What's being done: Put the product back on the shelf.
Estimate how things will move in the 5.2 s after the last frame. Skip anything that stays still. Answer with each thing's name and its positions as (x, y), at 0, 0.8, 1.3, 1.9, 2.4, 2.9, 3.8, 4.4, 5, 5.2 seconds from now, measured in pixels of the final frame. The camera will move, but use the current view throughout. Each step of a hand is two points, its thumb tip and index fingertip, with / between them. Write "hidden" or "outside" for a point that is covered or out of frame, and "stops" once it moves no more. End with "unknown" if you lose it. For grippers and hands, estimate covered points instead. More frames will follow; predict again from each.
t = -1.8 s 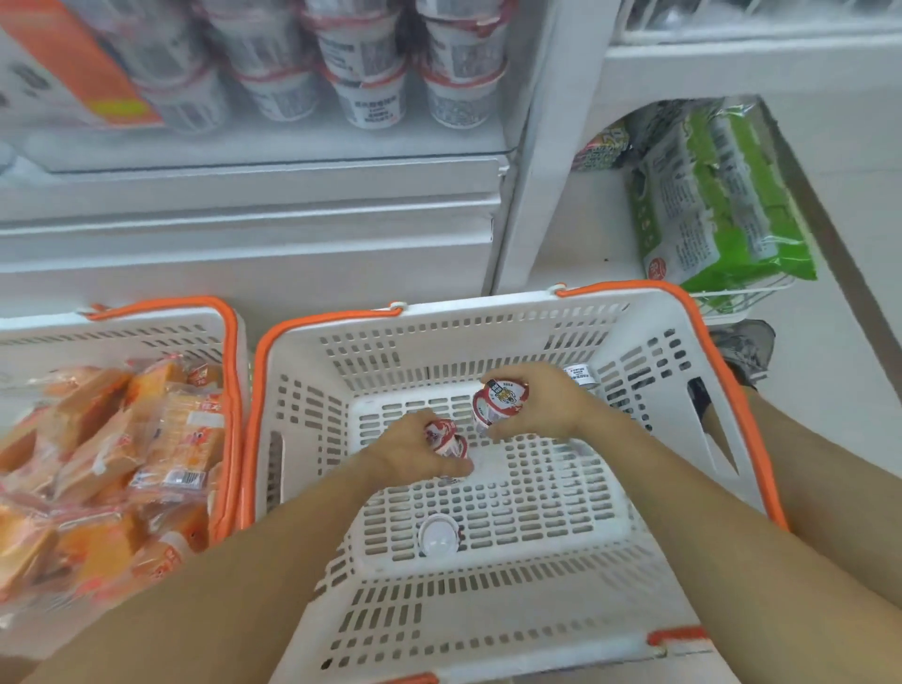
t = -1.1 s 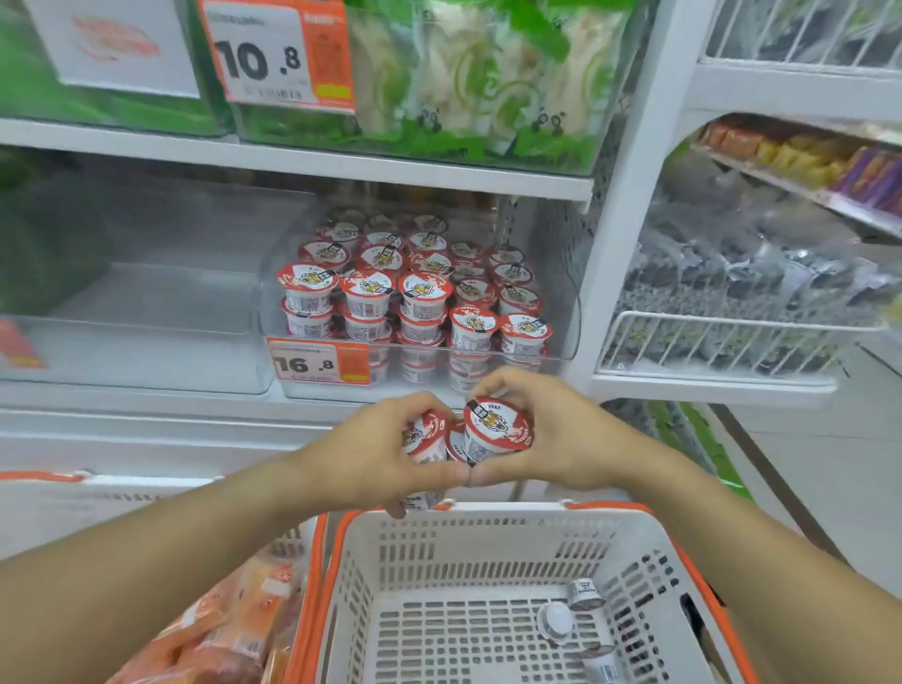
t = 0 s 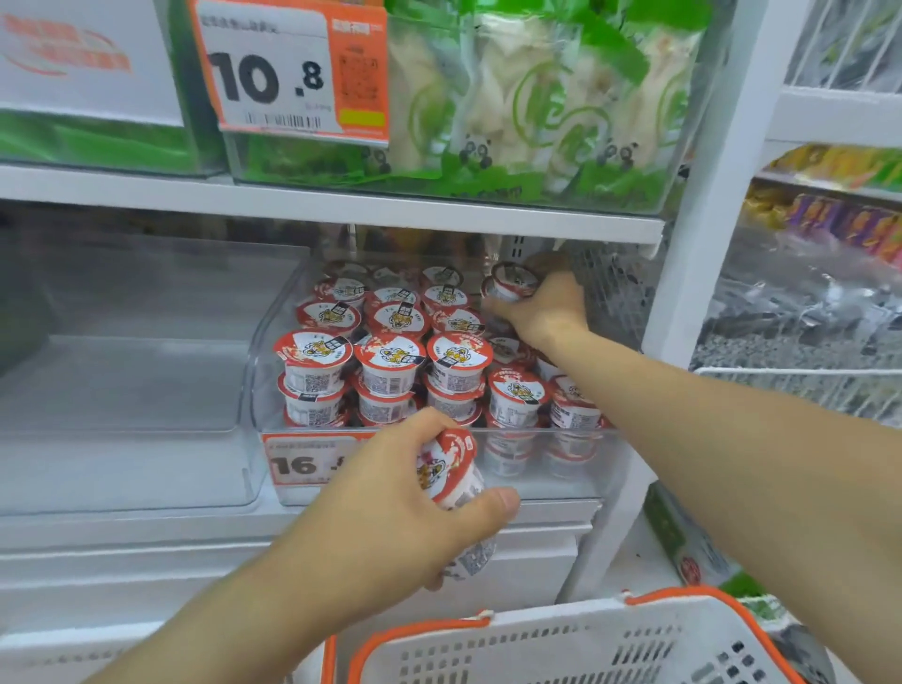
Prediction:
small red-lidded cups: (512, 283) (489, 268) (508, 305) (495, 311) (492, 307) (494, 307) (504, 301) stops
small red-lidded cups: (454, 487) (459, 479) (452, 478) (457, 472) (464, 478) (471, 481) (528, 377) (520, 363) stops
left hand: (521, 491)/(483, 458) (533, 489)/(484, 442) (524, 488)/(475, 446) (529, 484)/(487, 433) (536, 494)/(488, 446) (542, 503)/(493, 453) (587, 393)/(521, 311) (550, 383)/(511, 335) (525, 383)/(498, 337) (537, 383)/(486, 318)
right hand: (487, 294)/(523, 291) (476, 285)/(500, 266) (499, 322)/(514, 297) (499, 330)/(499, 300) (492, 327)/(500, 300) (499, 331)/(502, 298) (569, 421)/(569, 377) (547, 336)/(525, 323) (529, 344)/(511, 315) (540, 342)/(508, 322)

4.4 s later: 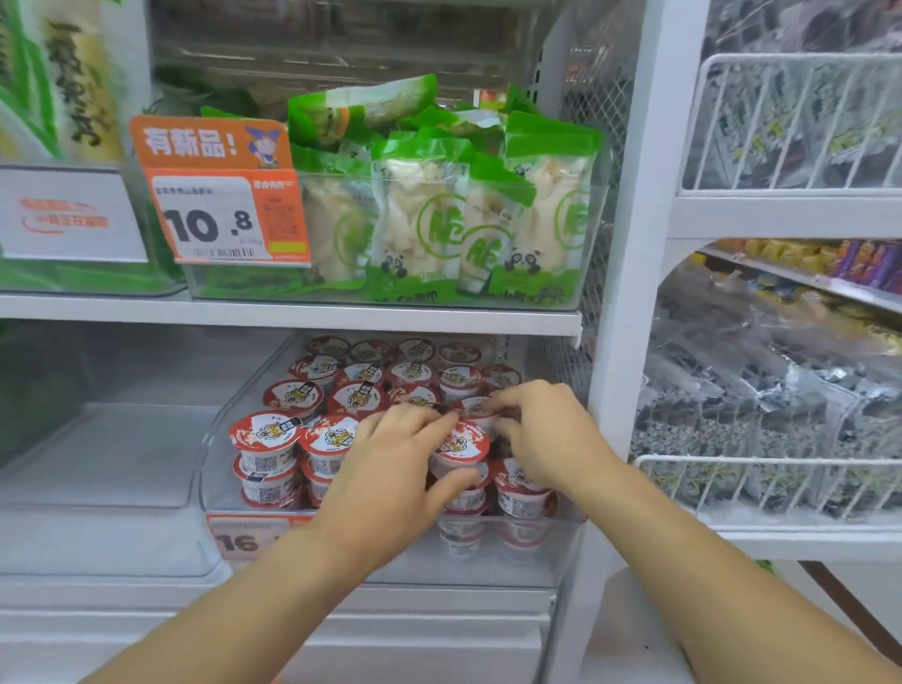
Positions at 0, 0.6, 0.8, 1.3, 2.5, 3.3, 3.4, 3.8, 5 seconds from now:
left hand: (479, 472)/(458, 417) (458, 470)/(449, 418) (458, 474)/(434, 400) (426, 452)/(426, 400) outside outside outside outside outside
right hand: (497, 417)/(479, 403) (473, 427)/(464, 395) (483, 426)/(458, 403) (472, 430)/(451, 403) outside outside outside outside outside

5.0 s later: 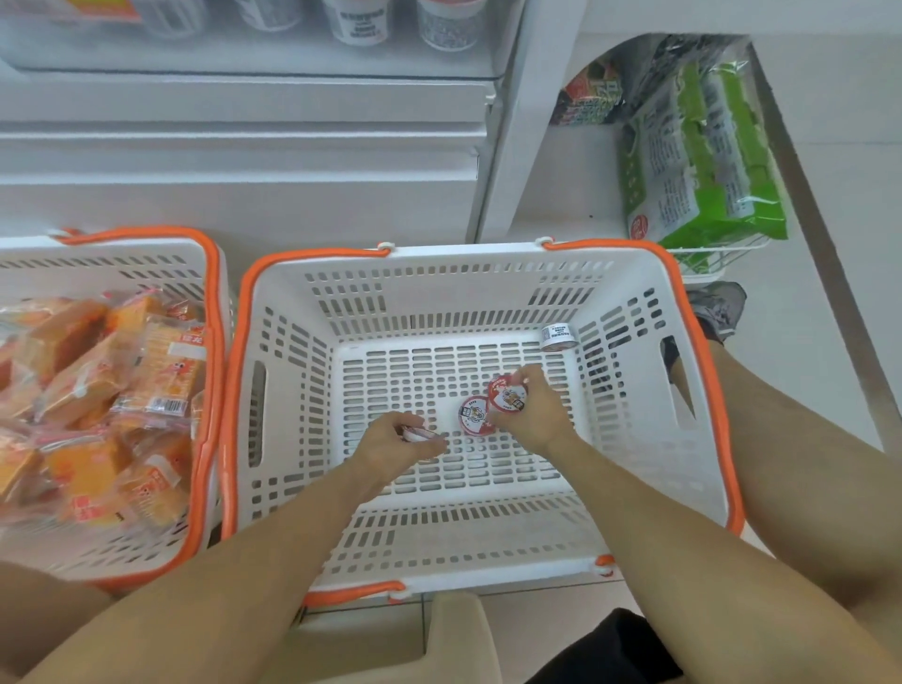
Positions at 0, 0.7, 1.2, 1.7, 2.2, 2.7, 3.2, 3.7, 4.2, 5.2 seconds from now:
small red-lidded cup: (416, 433) (411, 430) (237, 254) hidden hidden hidden hidden hidden hidden hidden
small red-lidded cup: (476, 415) (457, 382) (397, 230) outside outside outside outside hidden hidden hidden
small red-lidded cup: (507, 394) (477, 376) (466, 201) outside outside outside outside outside outside outside
left hand: (446, 444)/(425, 426) (420, 433)/(423, 420) (435, 282)/(441, 216) outside outside outside outside outside outside outside
right hand: (490, 417)/(508, 385) (451, 411)/(464, 369) (429, 288)/(431, 206) outside outside outside outside outside outside outside

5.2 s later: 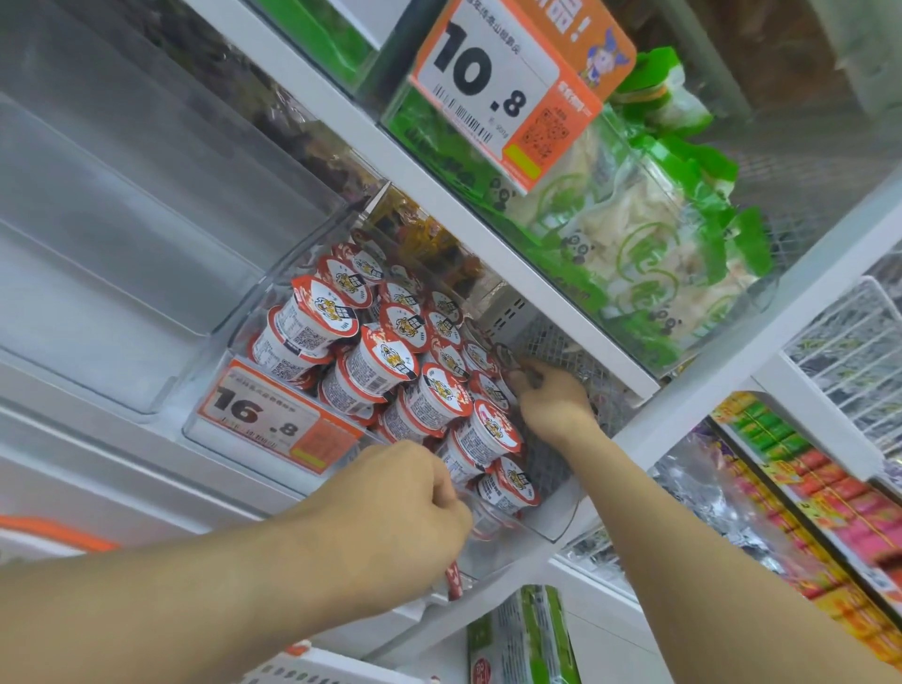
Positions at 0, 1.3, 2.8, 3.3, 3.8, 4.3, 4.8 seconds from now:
small red-lidded cup: (451, 581) (470, 487) hidden hidden hidden hidden hidden
small red-lidded cup: (510, 364) (522, 418) stops
small red-lidded cup: outside outside outside outside outside (566, 522) (524, 466)
left hand: (460, 486)/(449, 516) (560, 512)/(507, 460) (529, 550)/(529, 541) outside outside (575, 529)/(532, 539) (451, 457)/(455, 407)
right hand: (519, 371)/(515, 353) (474, 589)/(479, 498) (561, 601)/(551, 589) outside outside (553, 548)/(571, 511) (495, 481)/(536, 463)

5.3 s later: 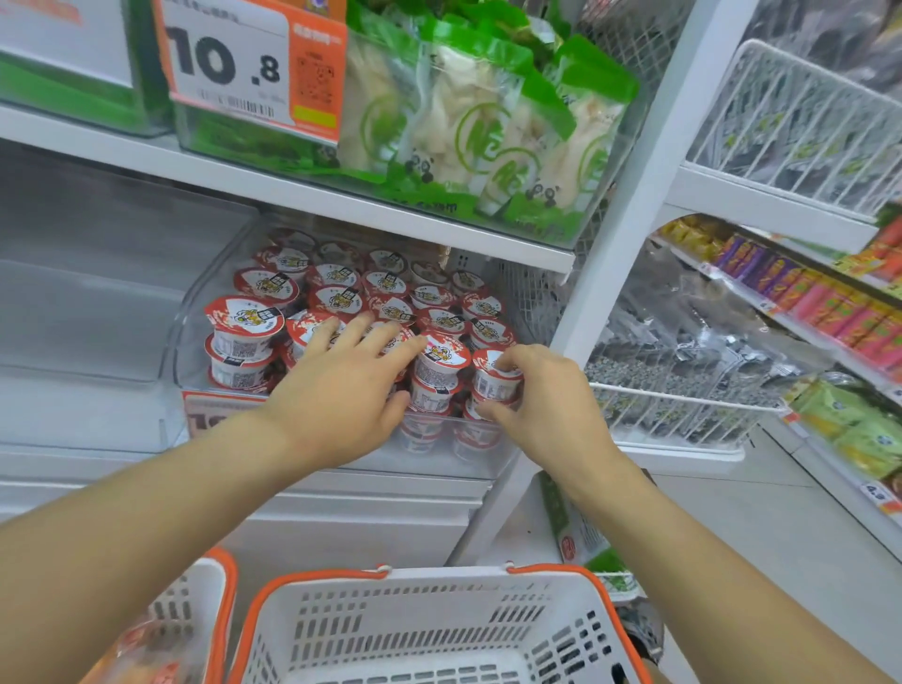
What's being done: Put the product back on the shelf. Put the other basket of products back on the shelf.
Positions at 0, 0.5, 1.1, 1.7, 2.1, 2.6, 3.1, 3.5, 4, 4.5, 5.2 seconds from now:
left hand: (404, 393)/(407, 351) (405, 392)/(416, 340) (390, 415)/(399, 395) outside outside/(71, 676) outside outside outside outside outside outside
right hand: (482, 405)/(498, 368) (484, 390)/(505, 371) (473, 430)/(471, 425) outside outside/(105, 636) outside outside outside outside outside/(25, 682) outside

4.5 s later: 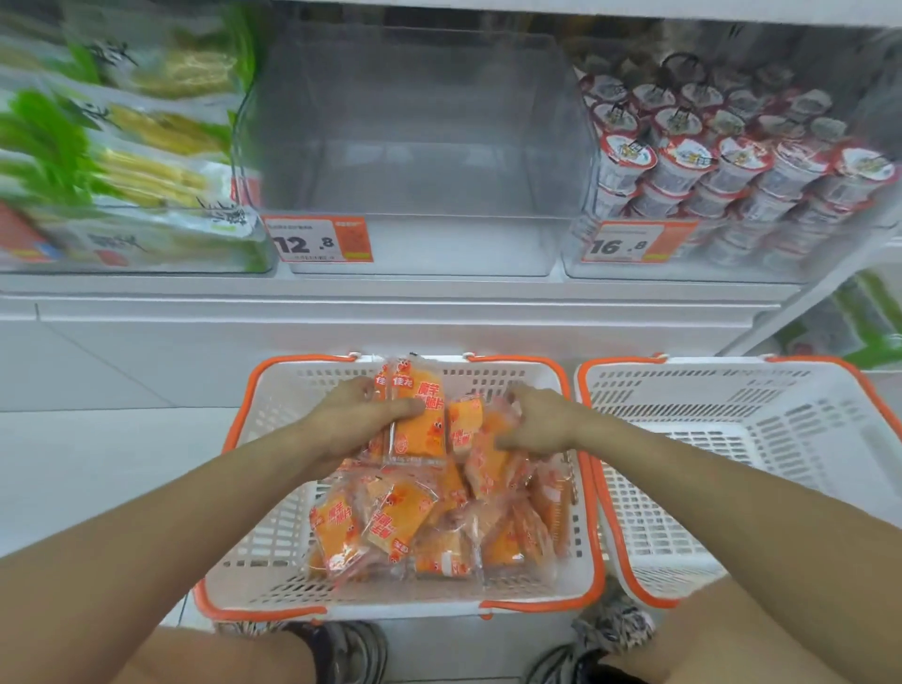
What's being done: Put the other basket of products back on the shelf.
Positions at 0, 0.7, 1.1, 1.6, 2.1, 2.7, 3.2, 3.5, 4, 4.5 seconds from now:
orange snack packet: (392, 410) (404, 312) (372, 244) (382, 107) (346, 109) (350, 109) (341, 107) stops
orange snack packet: (417, 412) (425, 309) (396, 251) (373, 119) (343, 123) stops
orange snack packet: (492, 454) (479, 297) (440, 257) (365, 139) (340, 145) (344, 136) stops
orange snack packet: (399, 516) (399, 516) (399, 516) (399, 516) (399, 516) (399, 516) (399, 516) (399, 516) (418, 500) (410, 452)
orange snack packet: hidden hidden hidden hidden hidden hidden hidden hidden (522, 507) (486, 432)
left hand: (431, 403)/(410, 392) (438, 252)/(421, 277) (432, 219)/(412, 256) (323, 248)/(261, 177) (300, 239)/(239, 174) (301, 243)/(238, 175) (274, 231)/(239, 178) (416, 491)/(398, 457) (417, 512)/(402, 515) (408, 443)/(419, 440)
right hand: (495, 441)/(502, 408) (463, 339)/(435, 326) (441, 274)/(413, 275) (347, 167)/(380, 127) (328, 160)/(357, 124) (345, 147)/(364, 110) (414, 211)/(409, 198) (495, 506)/(498, 471) (525, 486)/(521, 475) (508, 423)/(493, 410)

